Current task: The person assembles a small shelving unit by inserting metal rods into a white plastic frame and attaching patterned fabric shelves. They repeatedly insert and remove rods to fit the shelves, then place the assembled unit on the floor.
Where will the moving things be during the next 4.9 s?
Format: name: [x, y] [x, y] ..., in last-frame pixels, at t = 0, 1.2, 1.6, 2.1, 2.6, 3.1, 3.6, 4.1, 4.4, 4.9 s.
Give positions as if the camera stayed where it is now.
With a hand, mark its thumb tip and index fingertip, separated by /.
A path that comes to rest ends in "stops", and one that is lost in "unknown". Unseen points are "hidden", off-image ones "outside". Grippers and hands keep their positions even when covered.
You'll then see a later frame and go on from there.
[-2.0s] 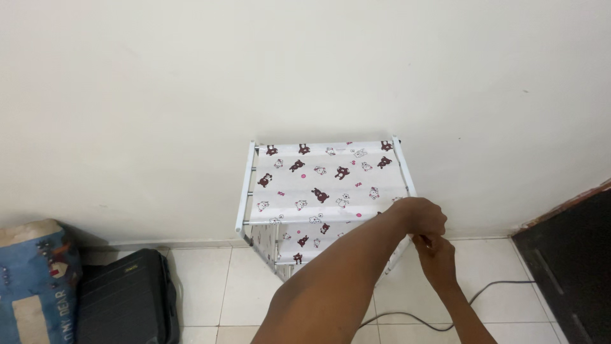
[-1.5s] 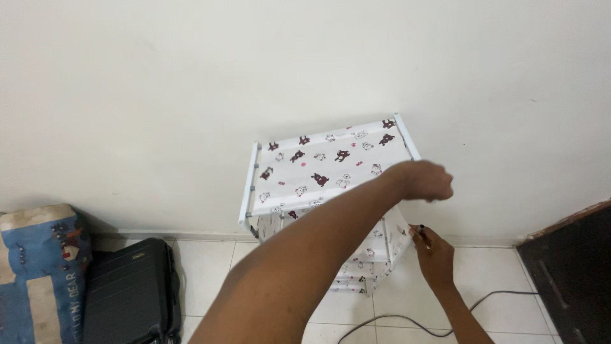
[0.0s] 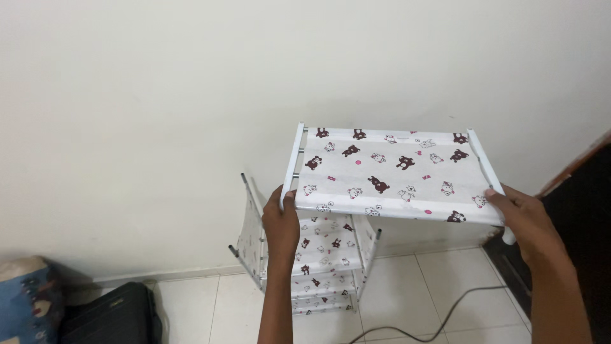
bear-print fabric shelf cover: [393, 176] outside hidden hidden hidden hidden outside hidden hidden hidden
white plastic side bracket: [292, 164] outside outside hidden hidden outside outside outside hidden hidden
left hand: [289, 192]/[289, 184] outside outside unknown

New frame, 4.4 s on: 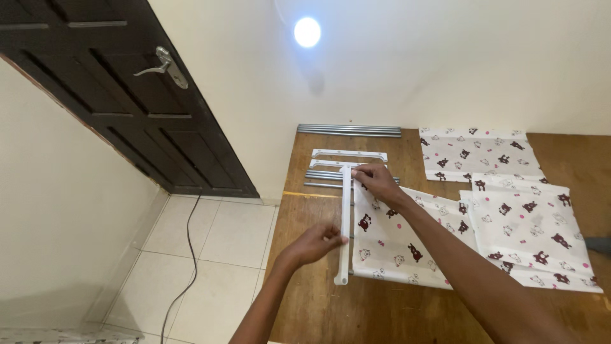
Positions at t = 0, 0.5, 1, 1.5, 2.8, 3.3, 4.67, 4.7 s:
bear-print fabric shelf cover: [406, 241] [405, 239] [413, 231] [422, 223] [406, 220] [401, 221] [389, 226] [389, 227]
white plastic side bracket: [346, 225] [346, 221] [340, 226] [338, 203] [335, 196] [331, 192] [325, 187] [328, 186]
white plastic side bracket: [473, 222] [472, 226] [484, 222] [502, 233] [465, 236] [461, 235] [458, 221] [458, 221]
left hand: [349, 239]/[338, 239] [368, 177]/[360, 162] [357, 183]/[342, 171] [347, 200]/[346, 198] [343, 211]/[340, 209] [342, 211]/[334, 203] [320, 220]/[314, 215] [320, 218]/[315, 215]
right hand: [352, 173]/[348, 175] [365, 168]/[359, 165] [356, 177]/[351, 172] [356, 166]/[356, 162] [343, 212]/[343, 209] [342, 213]/[338, 207] [322, 257]/[319, 248] [321, 260]/[318, 251]

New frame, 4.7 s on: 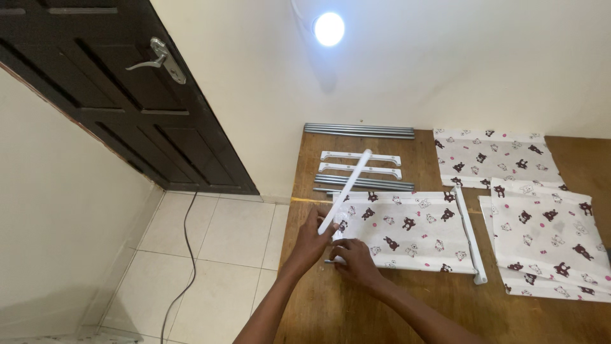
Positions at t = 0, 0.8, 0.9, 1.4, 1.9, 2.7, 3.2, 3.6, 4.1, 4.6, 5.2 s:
bear-print fabric shelf cover: [403, 230] [407, 255] [407, 255] [407, 255] [398, 250] [385, 244] [342, 242] [338, 242] [306, 236] [242, 228] [310, 197]
white plastic side bracket: [346, 191] [372, 176] [370, 172] [373, 167] [360, 167] stops
white plastic side bracket: [469, 233] [469, 233] [469, 233] [469, 233] [478, 272] [464, 242] [462, 239] [472, 253] stops
long metal rod: hidden [334, 206] [334, 206] hidden hidden [452, 205] [425, 205] [413, 207] stops
long metal rod: hidden [335, 227] [335, 227] [335, 227] [335, 227] [454, 229] [428, 227] [390, 245] stops
long metal rod: hidden [334, 252] [334, 252] [334, 252] [334, 252] [460, 256] [433, 254] [397, 274] stops
long metal rod: hidden [332, 281] [332, 281] [332, 281] [332, 281] [467, 287] [438, 282] [416, 307] stops
left hand: [337, 223]/[331, 219] [325, 174]/[322, 171] [325, 172]/[324, 168] [336, 168]/[329, 166] [317, 202]/[306, 197] [323, 249]/[319, 248] [281, 249]/[274, 246] [276, 256]/[272, 249] [247, 248]/[244, 240] [180, 222]/[181, 212] [249, 172]/[257, 153]
right hand: [336, 264]/[333, 255] [421, 185]/[427, 184] [420, 181]/[423, 180] [417, 178]/[419, 176] [453, 212]/[459, 199] [465, 259]/[470, 247] [463, 256]/[468, 236] [394, 238]/[403, 219] [366, 237]/[377, 217] [370, 241]/[382, 222] [388, 226]/[401, 204]

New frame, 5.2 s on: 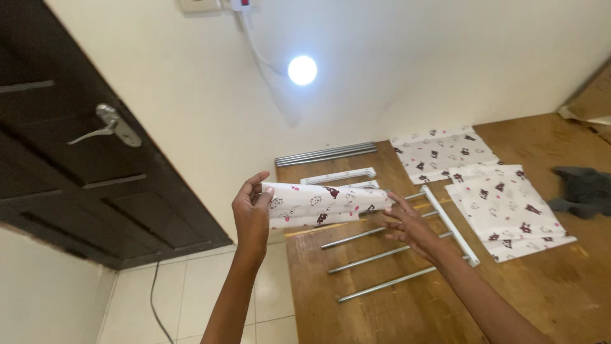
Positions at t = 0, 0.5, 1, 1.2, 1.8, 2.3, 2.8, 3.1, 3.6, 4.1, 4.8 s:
bear-print fabric shelf cover: [323, 204] [430, 189] [473, 142] [465, 145] [447, 159] [453, 156] stops
white plastic side bracket: [450, 226] [450, 226] [450, 226] [450, 226] [450, 226] [450, 226] [450, 226] [464, 217] [465, 235] [464, 248] [453, 244]
long metal rod: [411, 198] [411, 198] [411, 198] [411, 198] [411, 198] [411, 198] [411, 198] [405, 187] [413, 193] [393, 208] [382, 212]
long metal rod: [377, 230] [377, 230] [377, 230] [377, 230] [377, 230] [377, 230] [377, 230] [377, 230] [385, 242] [381, 250] [380, 244]
long metal rod: [390, 253] [390, 253] [390, 253] [390, 253] [390, 253] [390, 253] [390, 253] [390, 253] [406, 265] [409, 267] [422, 244]
long metal rod: [401, 279] [401, 279] [401, 279] [401, 279] [401, 279] [401, 279] [401, 279] [401, 279] [449, 298] [447, 305] [414, 302]
stack of bear-print fabric panels: [508, 210] [508, 210] [508, 210] [508, 210] [505, 226] [506, 231] [510, 222] stops
left hand: [269, 191]/[269, 174] [393, 167]/[378, 157] [437, 154]/[420, 133] [432, 163]/[414, 143] [428, 194]/[420, 180] [439, 190]/[427, 173] [416, 206]/[404, 190] [399, 215]/[389, 200] [434, 203]/[436, 198] [435, 211]/[431, 214] [417, 213]/[421, 205]
right hand: [389, 214]/[390, 195] [503, 206]/[497, 189] [533, 138]/[531, 125] [524, 145]/[521, 129] [491, 184]/[491, 173] [505, 193]/[497, 180] [484, 202]/[482, 181] [445, 203]/[446, 192] [449, 200]/[441, 209] [451, 205]/[440, 214] [447, 196]/[437, 208]

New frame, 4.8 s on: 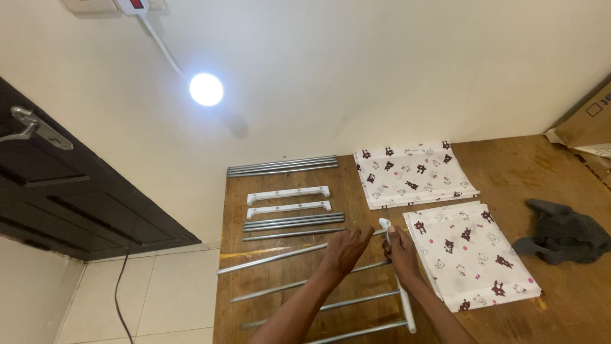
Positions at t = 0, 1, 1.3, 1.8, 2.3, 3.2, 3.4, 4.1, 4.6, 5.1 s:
white plastic side bracket: [399, 277] [405, 285] [405, 272] [405, 272] [405, 272] [405, 272] [405, 272] [396, 253] [389, 260] [387, 252]
long metal rod: [302, 251] [292, 231] [285, 220] [288, 176] [284, 171] [283, 163] stops
long metal rod: [305, 283] [324, 276] [321, 265] [321, 265] [321, 265] [321, 265] [321, 265] [320, 250] [315, 250] [317, 245]
long metal rod: [325, 308] [325, 305] [320, 276] [320, 276] [320, 276] [320, 276] [320, 276] [320, 276] [329, 276] [332, 275]
long metal rod: [355, 333] hidden hidden hidden hidden hidden hidden [335, 307] [331, 313] [331, 307]
left hand: [359, 242]/[364, 233] [340, 240]/[349, 226] [335, 226]/[344, 217] [250, 193]/[243, 184] [239, 190]/[221, 182] [283, 222]/[268, 205] [302, 226]/[289, 203] [308, 260]/[305, 246] [299, 256]/[304, 250] [315, 247]/[309, 245]
right hand: [392, 227]/[382, 237] [391, 238]/[392, 241] [371, 215]/[367, 221] [363, 174]/[364, 175] [346, 173]/[345, 173] [390, 212]/[389, 196] [399, 220]/[399, 197] [400, 250]/[402, 236] [387, 252]/[387, 246] [384, 243]/[383, 236]

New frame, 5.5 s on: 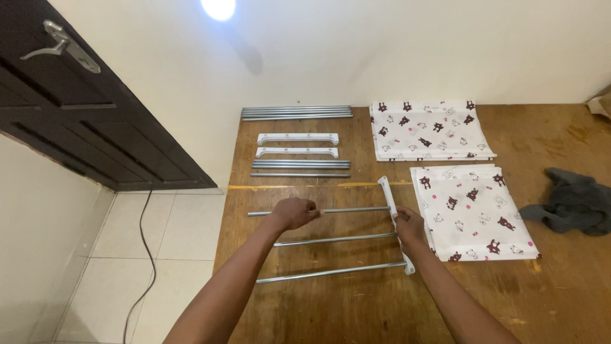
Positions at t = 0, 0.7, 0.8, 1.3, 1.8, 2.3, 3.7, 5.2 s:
white plastic side bracket: [396, 225] [396, 211] [397, 214] [400, 212] [400, 212] [401, 208] [433, 225] [399, 214]
long metal rod: [320, 211] [319, 202] [318, 203] [319, 196] [320, 200] [304, 184] [308, 135] [289, 142]
long metal rod: [327, 240] [325, 228] [324, 230] [327, 221] [327, 225] [329, 218] [384, 250] [324, 224]
long metal rod: [329, 272] [329, 259] [328, 261] [330, 253] [332, 257] [331, 246] hidden [324, 255]
left hand: [319, 213]/[309, 214] [316, 202]/[311, 207] [316, 201]/[311, 212] [315, 202]/[315, 193] [319, 198]/[311, 212] [297, 189]/[294, 191] [286, 139]/[289, 137] [302, 228]/[301, 219]
right hand: [393, 215]/[394, 209] [394, 204]/[395, 196] [394, 202]/[396, 196] [398, 201]/[400, 194] [398, 201]/[399, 193] [399, 197]/[401, 189] [375, 137]/[375, 135] [406, 224]/[406, 213]

